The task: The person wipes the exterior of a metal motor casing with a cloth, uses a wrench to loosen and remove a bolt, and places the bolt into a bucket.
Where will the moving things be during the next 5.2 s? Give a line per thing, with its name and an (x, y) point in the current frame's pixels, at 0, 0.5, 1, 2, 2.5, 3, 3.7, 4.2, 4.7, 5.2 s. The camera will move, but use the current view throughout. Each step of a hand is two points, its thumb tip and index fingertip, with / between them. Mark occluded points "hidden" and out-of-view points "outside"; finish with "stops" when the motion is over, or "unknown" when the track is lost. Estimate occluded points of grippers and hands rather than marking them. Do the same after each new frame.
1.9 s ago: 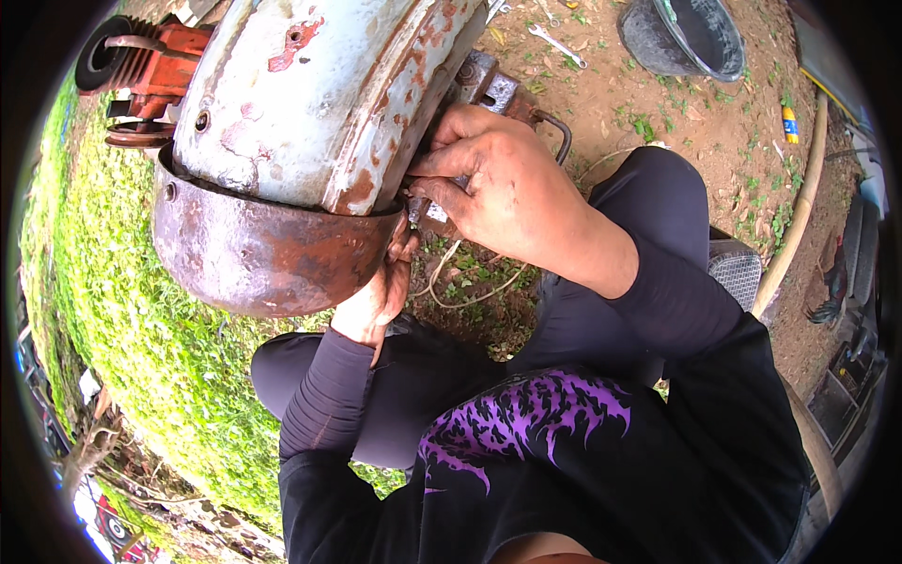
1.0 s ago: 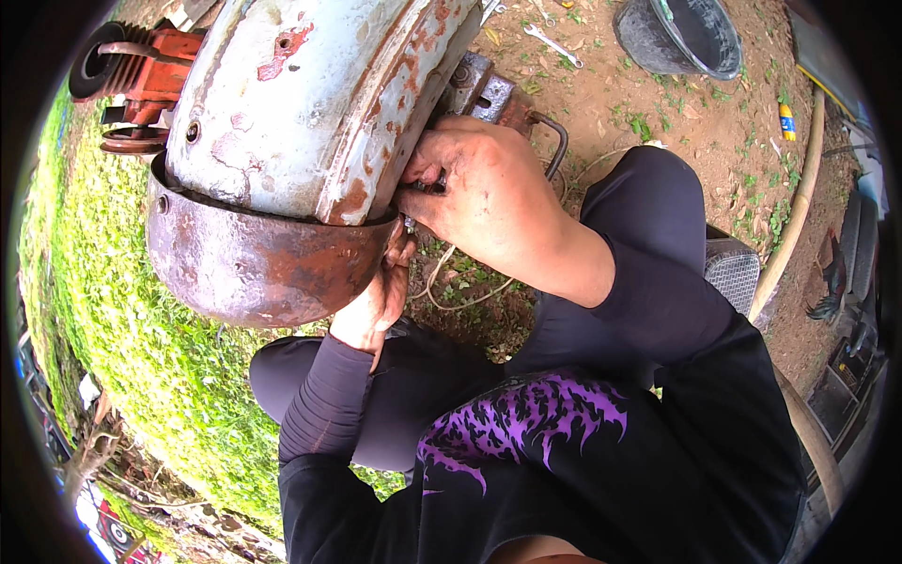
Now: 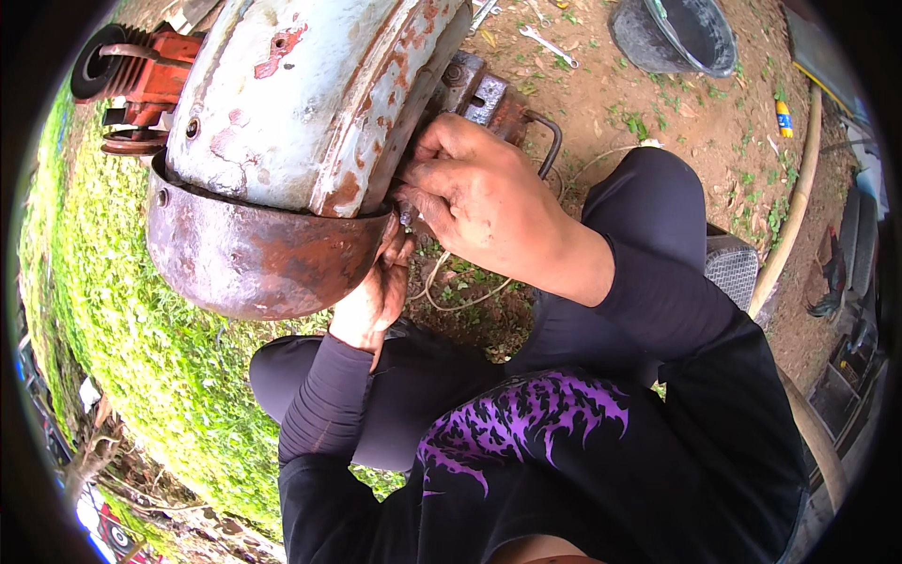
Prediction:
right hand: (425, 199)/(411, 183) (418, 196)/(404, 174) (418, 192)/(406, 173) (421, 185)/(414, 166) (419, 187)/(413, 175) (409, 183)/(404, 167) (421, 185)/(412, 167) (416, 181)/(409, 163) stops

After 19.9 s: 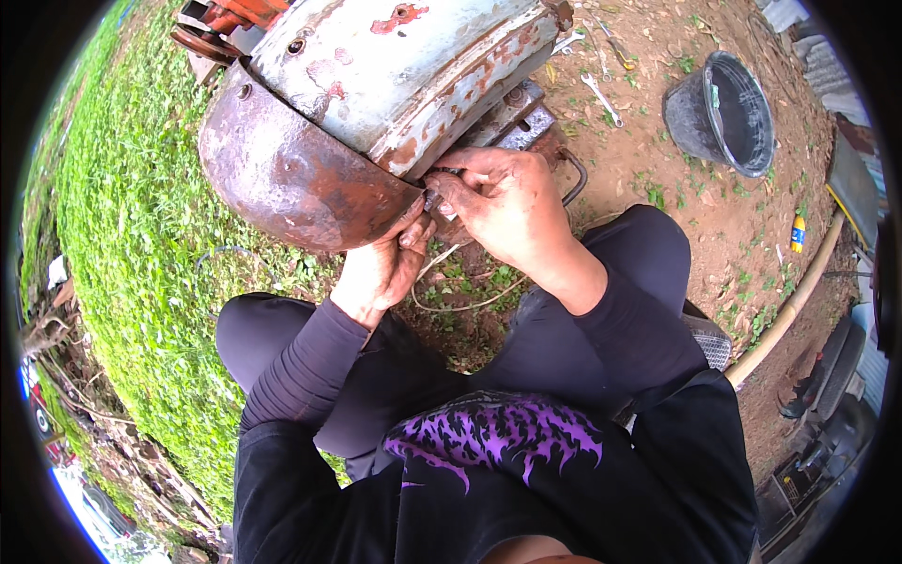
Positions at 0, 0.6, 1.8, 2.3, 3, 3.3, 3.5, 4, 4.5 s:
black plastic bucket: (720, 114) (720, 114) (720, 114) (710, 124) (683, 150) stops
small translucent plastic cup: hidden hidden hidden hidden hidden hidden hidden (628, 96) (512, 144)
left hand: (414, 201)/(413, 179) (416, 199)/(414, 176) (401, 204)/(392, 192) (410, 200)/(400, 178) (421, 205)/(415, 186) (403, 215)/(401, 198) (405, 206)/(403, 187) (405, 206)/(399, 190) (420, 201)/(417, 181)
right hand: (441, 182)/(440, 173) (453, 176)/(453, 164) (711, 98)/(710, 116) (690, 139)/(701, 129) (677, 169)/(679, 167) (645, 157)/(641, 168) (651, 161)/(647, 168) (644, 89)/(617, 97) (494, 153)/(498, 168)

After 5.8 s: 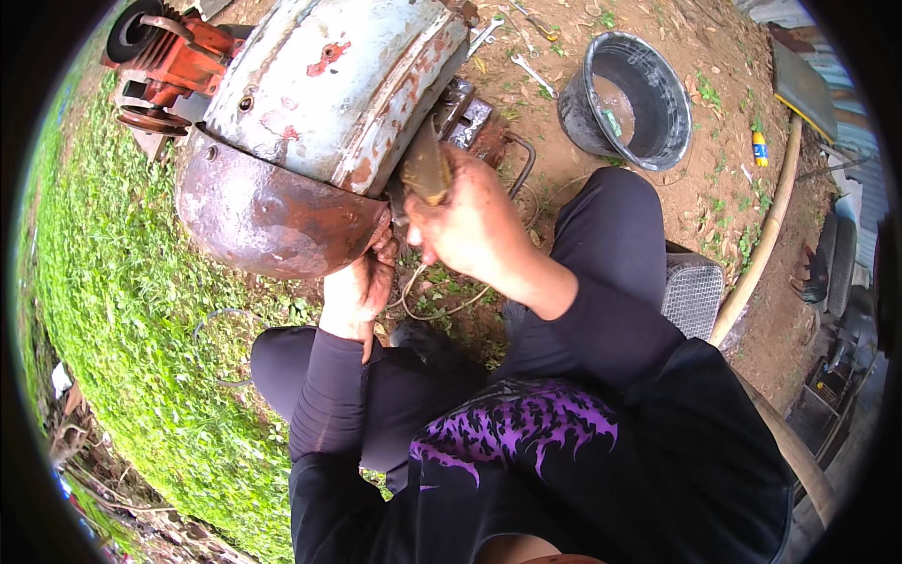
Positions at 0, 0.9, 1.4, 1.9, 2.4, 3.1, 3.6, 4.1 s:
left hand: (377, 218)/(370, 200) (371, 219)/(377, 219) (367, 216)/(371, 216) (372, 213)/(373, 219) (376, 212)/(374, 227) (374, 212)/(380, 213) (374, 209)/(373, 221) (374, 210)/(373, 222)
right hand: (409, 199)/(408, 182) (600, 51)/(607, 50) (434, 177)/(432, 168) (406, 185)/(398, 175) (401, 198)/(402, 187) (395, 194)/(399, 185) (398, 181)/(398, 177) (405, 186)/(397, 187)

